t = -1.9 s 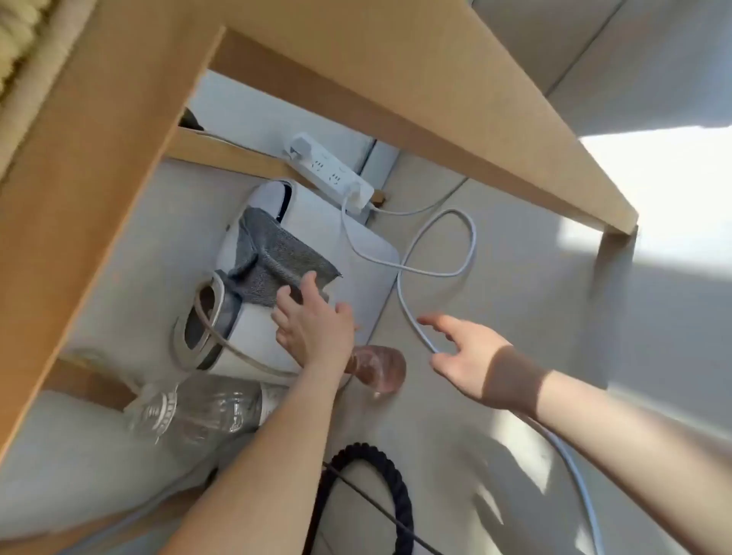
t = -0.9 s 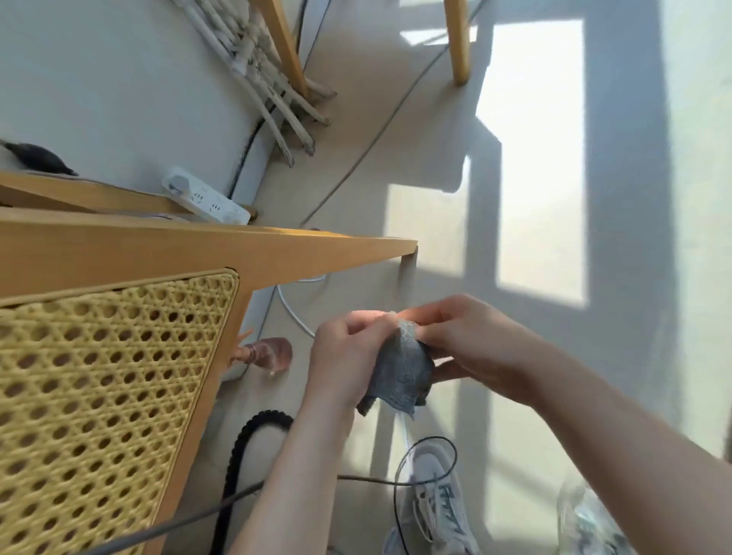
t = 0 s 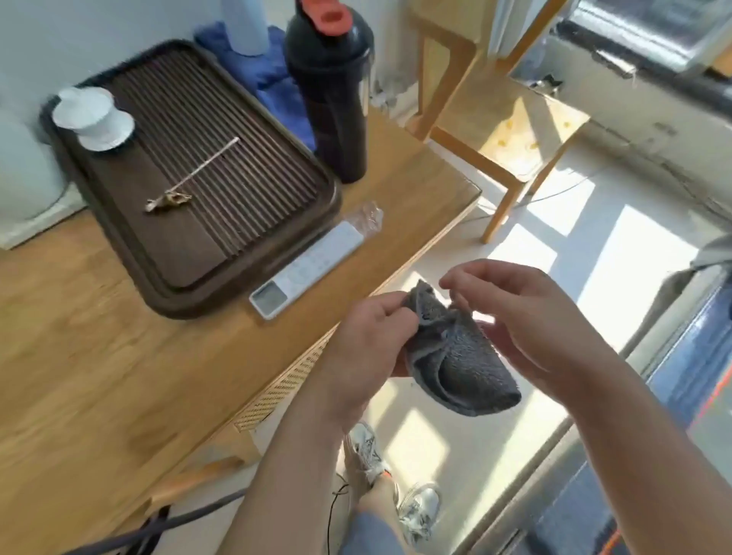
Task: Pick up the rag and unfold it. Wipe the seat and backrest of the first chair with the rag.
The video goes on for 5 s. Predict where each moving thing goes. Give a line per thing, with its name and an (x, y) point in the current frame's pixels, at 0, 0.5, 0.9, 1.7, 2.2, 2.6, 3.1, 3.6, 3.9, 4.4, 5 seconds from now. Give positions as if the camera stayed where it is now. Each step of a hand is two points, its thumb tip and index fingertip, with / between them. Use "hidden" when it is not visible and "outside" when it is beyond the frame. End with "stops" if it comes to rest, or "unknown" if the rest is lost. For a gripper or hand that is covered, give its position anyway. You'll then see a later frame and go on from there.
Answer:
gray cloth rag: (455, 360) outside hidden hidden hidden hidden outside outside outside outside outside
left hand: (420, 322)/(439, 337) outside outside unknown
right hand: (442, 281)/(443, 300) outside/(116, 382) unknown

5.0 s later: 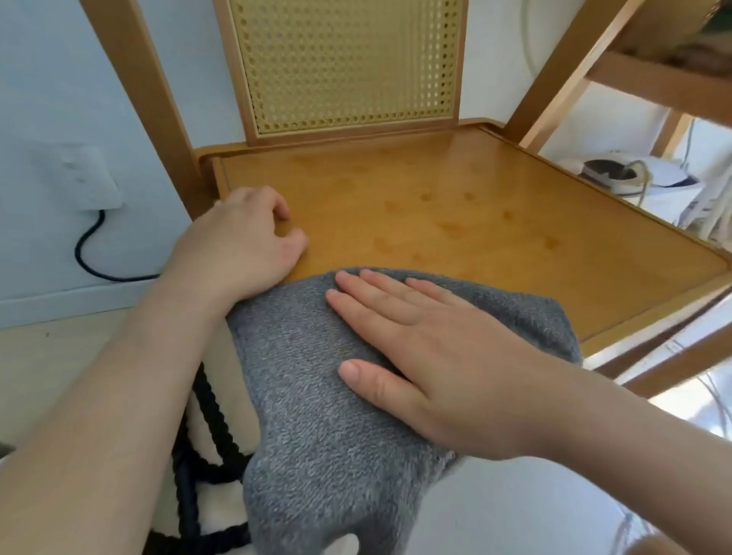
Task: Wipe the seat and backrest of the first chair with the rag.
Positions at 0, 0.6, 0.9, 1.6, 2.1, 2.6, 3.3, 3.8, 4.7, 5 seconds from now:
gray cloth rag: (343, 418) (454, 369) (438, 367) (448, 364) (443, 342) (491, 277) (463, 366) (408, 428) (561, 404) (533, 554)
left hand: (301, 228)/(290, 214) (309, 226)/(249, 202) (279, 224)/(231, 233) (272, 224)/(265, 230) (272, 225)/(254, 236) (277, 224)/(250, 236) (264, 239)/(241, 236) (247, 272)/(232, 262) (315, 478)/(266, 509) (315, 514)/(269, 530)
right hand: (339, 366)/(323, 284) (480, 334)/(430, 257) (301, 335)/(294, 259) (426, 284)/(413, 230) (337, 308)/(310, 260) (505, 37)/(454, 12) (412, 279)/(384, 259) (337, 397)/(294, 357) (565, 359)/(502, 309) (541, 517)/(432, 442)

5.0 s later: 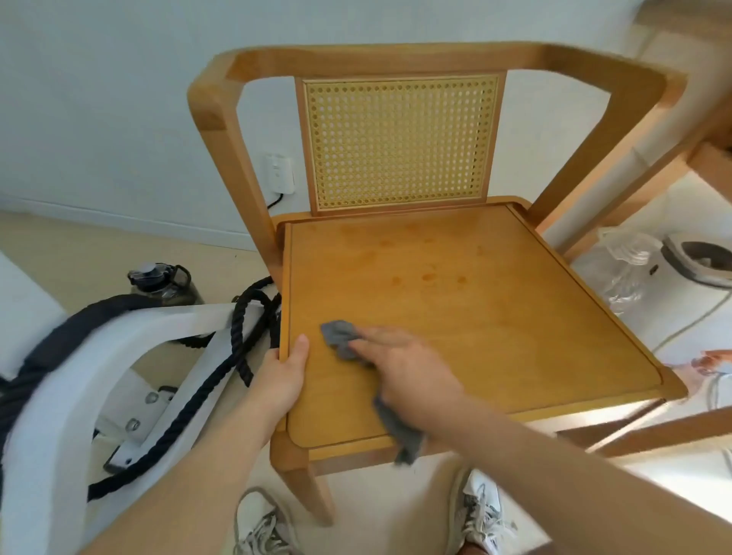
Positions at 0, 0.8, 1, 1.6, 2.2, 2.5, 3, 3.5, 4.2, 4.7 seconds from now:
gray cloth rag: (372, 383) (565, 306) (435, 308) (366, 307) (373, 321) (446, 360) (426, 311) (428, 273) (432, 319) (434, 359)
left hand: (302, 329)/(291, 346) (344, 331)/(317, 311) (343, 333)/(318, 310) (346, 333)/(322, 307) (334, 329)/(318, 304) (409, 302)/(393, 279) (386, 237)/(397, 256) (391, 268)/(403, 257) (365, 340)/(359, 314) (324, 313)/(286, 298)
right hand: (382, 374)/(351, 327) (589, 314)/(566, 299) (451, 319)/(436, 302) (384, 320)/(373, 302) (398, 316)/(374, 299) (427, 318)/(417, 295) (455, 289)/(441, 302) (476, 249)/(481, 243) (417, 337)/(409, 311) (340, 364)/(340, 361)

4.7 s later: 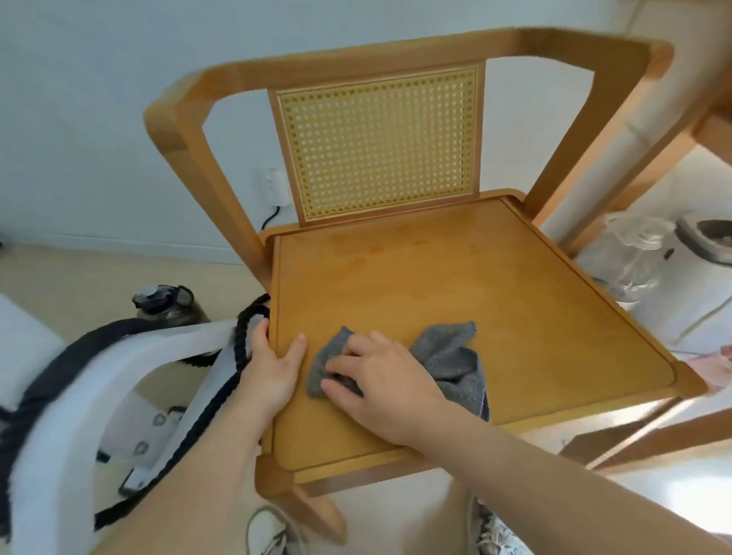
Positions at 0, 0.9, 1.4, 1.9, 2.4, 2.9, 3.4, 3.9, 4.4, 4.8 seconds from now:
gray cloth rag: (421, 366) (526, 324) (435, 309) (322, 310) (341, 289) (288, 251) (294, 260) (289, 255) (284, 257) (317, 303)
left hand: (307, 326)/(271, 312) (305, 322)/(286, 305) (307, 323)/(290, 304) (309, 322)/(291, 307) (306, 321)/(292, 312) (302, 319)/(288, 299) (306, 324)/(285, 297) (306, 325)/(285, 296) (305, 325)/(286, 300) (308, 328)/(298, 298)
right hand: (321, 378)/(324, 375) (513, 290)/(509, 283) (452, 315)/(431, 292) (319, 319)/(310, 306) (347, 299)/(332, 300) (283, 258)/(281, 253) (300, 266)/(288, 264) (279, 267)/(286, 262) (281, 268)/(281, 267) (326, 329)/(319, 308)

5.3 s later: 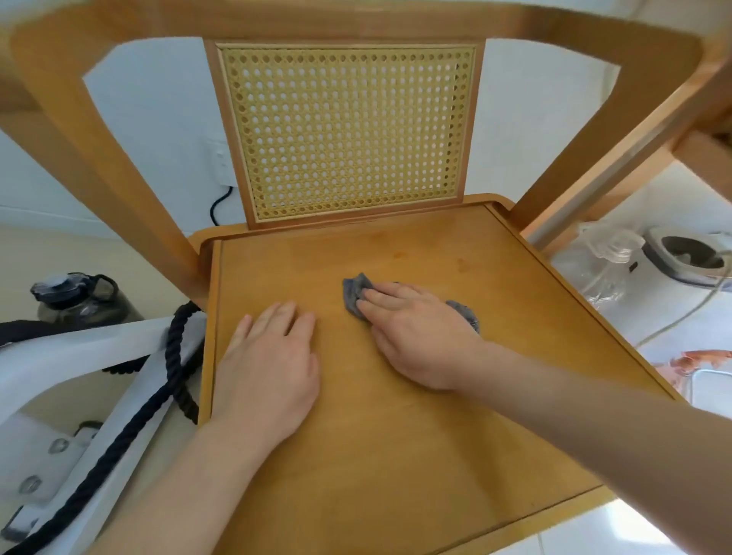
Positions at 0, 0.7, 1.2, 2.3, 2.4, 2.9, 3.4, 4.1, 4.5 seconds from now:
gray cloth rag: (368, 300) (448, 279) (417, 319) (496, 328) (511, 319) (423, 452) (516, 381) (444, 288) (371, 280)
left hand: (307, 330)/(313, 295) (349, 321)/(335, 281) (349, 325)/(339, 289) (417, 243)/(453, 215) (407, 224)/(452, 185) (306, 406)/(325, 391) (280, 485)/(246, 494) (323, 355)/(315, 311) (326, 350)/(323, 311)
right hand: (374, 324)/(361, 304) (473, 284)/(448, 277) (416, 314)/(403, 282) (583, 281)/(578, 295) (593, 240)/(576, 261) (501, 361)/(489, 309) (451, 404)/(437, 358) (441, 288)/(442, 262) (334, 273)/(332, 251)

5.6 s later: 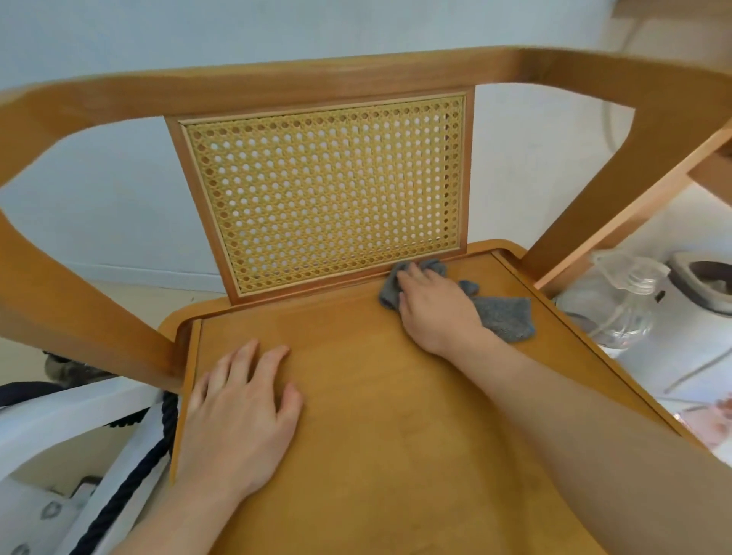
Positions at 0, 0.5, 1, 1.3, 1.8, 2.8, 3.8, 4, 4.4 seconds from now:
gray cloth rag: (452, 301) (469, 301) (514, 357) (425, 446) (304, 432) (229, 320) (232, 220) (198, 147) (244, 279)
left hand: (294, 379)/(287, 345) (295, 376)/(288, 342) (289, 380)/(285, 346) (382, 429)/(405, 393) (232, 403)/(233, 374) (198, 393)/(179, 358) (210, 393)/(181, 351) (210, 393)/(180, 349) (154, 359)/(178, 333)
right hand: (402, 292)/(405, 279) (423, 294)/(430, 270) (475, 368)/(474, 327) (403, 417)/(375, 407) (312, 423)/(325, 373) (202, 332)/(195, 304) (239, 196)/(233, 189) (217, 151)/(208, 129) (254, 250)/(248, 253)

